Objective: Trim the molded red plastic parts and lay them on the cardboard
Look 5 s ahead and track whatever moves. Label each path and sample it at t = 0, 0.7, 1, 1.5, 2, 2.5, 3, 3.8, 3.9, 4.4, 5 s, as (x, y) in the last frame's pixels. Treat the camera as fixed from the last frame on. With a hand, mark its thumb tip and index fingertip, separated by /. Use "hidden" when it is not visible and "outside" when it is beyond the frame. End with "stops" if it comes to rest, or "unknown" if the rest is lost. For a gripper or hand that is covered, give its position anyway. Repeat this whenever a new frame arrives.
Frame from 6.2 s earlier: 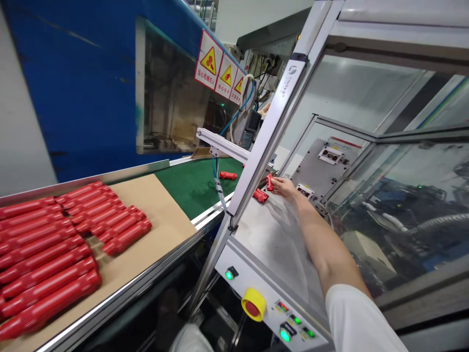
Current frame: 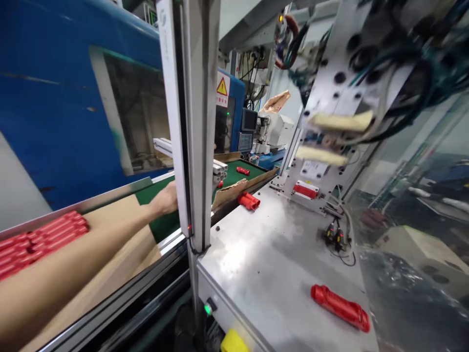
red molded plastic part: hidden (133, 200) outside outside outside outside outside outside outside outside outside

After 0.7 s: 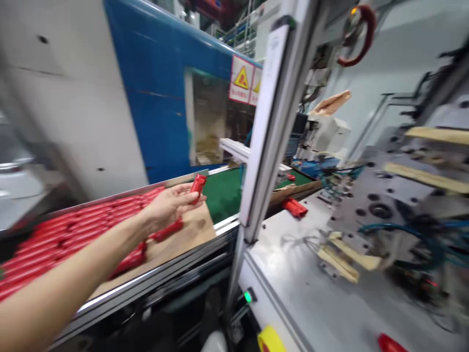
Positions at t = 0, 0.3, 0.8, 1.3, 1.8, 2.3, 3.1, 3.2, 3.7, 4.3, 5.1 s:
red molded plastic part: (198, 186) (105, 309) outside outside outside outside outside outside outside outside outside
left hand: (202, 193)/(201, 189) (95, 321)/(72, 317) outside outside outside outside outside outside outside outside outside

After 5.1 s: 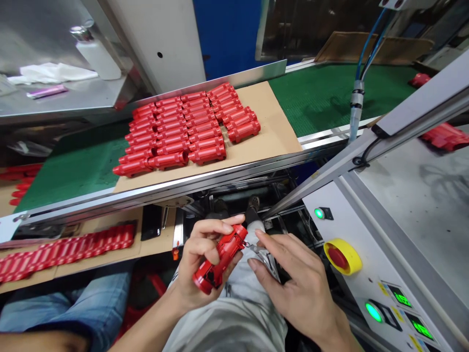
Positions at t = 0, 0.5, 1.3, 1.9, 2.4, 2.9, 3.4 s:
red molded plastic part: (220, 259) (220, 264) (217, 263) (219, 265) (216, 260) (216, 263) (215, 243)
small metal cutters: (261, 256) (260, 257) (259, 259) (254, 253) (261, 251) (257, 253) (268, 240)
left hand: (235, 254)/(219, 263) (234, 256)/(220, 274) (231, 260)/(214, 264) (233, 255)/(217, 269) (231, 257)/(212, 258) (231, 259)/(214, 264) (228, 248)/(222, 235)
right hand: (260, 260)/(256, 234) (257, 261)/(251, 239) (262, 258)/(252, 233) (261, 255)/(251, 232) (259, 251)/(252, 228) (260, 252)/(247, 231) (259, 248)/(254, 231)

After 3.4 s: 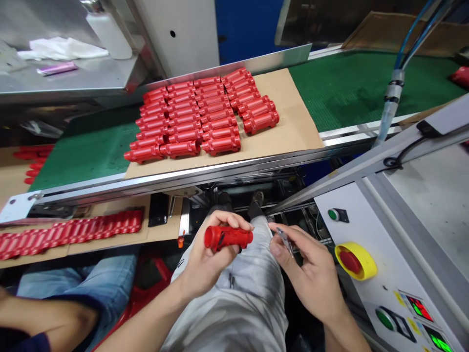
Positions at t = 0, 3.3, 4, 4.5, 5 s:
red molded plastic part: (228, 238) hidden hidden (90, 57) (90, 57)
red molded plastic part: (462, 76) hidden hidden (257, 224) (253, 233)
small metal cutters: (284, 239) hidden hidden (355, 264) (316, 263)

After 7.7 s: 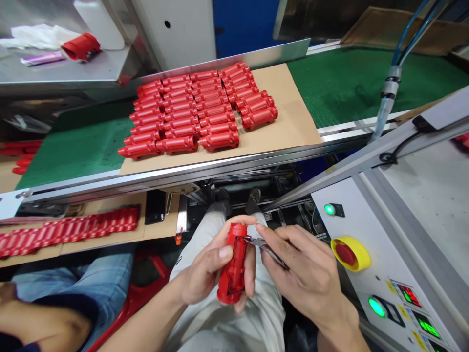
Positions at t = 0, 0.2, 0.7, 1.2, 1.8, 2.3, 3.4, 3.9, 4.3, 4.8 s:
red molded plastic part: (232, 263) (233, 261) (232, 259) (234, 263) (240, 269) (241, 264) (238, 268) (236, 267) (235, 265) (235, 262)
small metal cutters: (265, 249) (265, 247) (264, 243) (281, 242) (273, 256) (269, 249) (276, 250) (272, 247) (269, 244) (268, 243)
left hand: (230, 245)/(254, 222) (229, 243)/(255, 220) (232, 237)/(254, 207) (231, 241)/(258, 216) (236, 252)/(259, 225) (236, 248)/(256, 222) (237, 244)/(264, 219) (236, 243)/(265, 218) (235, 242)/(263, 216) (236, 239)/(261, 214)
right hand: (271, 248)/(258, 229) (270, 245)/(259, 227) (265, 238)/(256, 229) (271, 242)/(266, 228) (273, 252)/(263, 234) (270, 246)/(260, 232) (279, 247)/(268, 231) (281, 246)/(267, 232) (279, 242)/(266, 231) (275, 242)/(263, 227)

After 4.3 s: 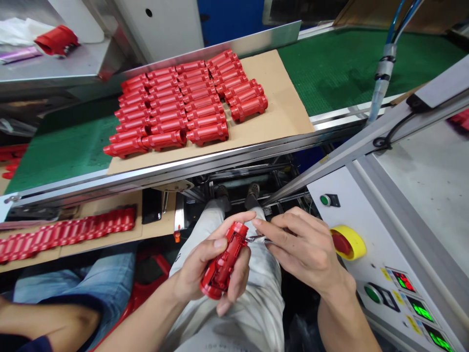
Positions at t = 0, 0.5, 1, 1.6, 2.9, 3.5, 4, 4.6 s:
red molded plastic part: (224, 260) (225, 257) (225, 253) (235, 232) (236, 240) (238, 245) (229, 250) (233, 253)
small metal cutters: (259, 238) (259, 236) (258, 234) (293, 210) (293, 248) (278, 245) (274, 234) (267, 242)
left hand: (225, 236)/(254, 210) (226, 234)/(253, 208) (226, 232)/(252, 206) (239, 235)/(236, 198) (244, 250)/(223, 239) (243, 246)/(257, 230) (236, 232)/(238, 234) (241, 233)/(245, 223)
right hand: (271, 235)/(256, 224) (267, 235)/(253, 220) (262, 233)/(252, 218) (282, 217)/(276, 209) (253, 252)/(273, 247) (254, 247)/(248, 241) (255, 237)/(245, 238) (239, 246)/(235, 245)

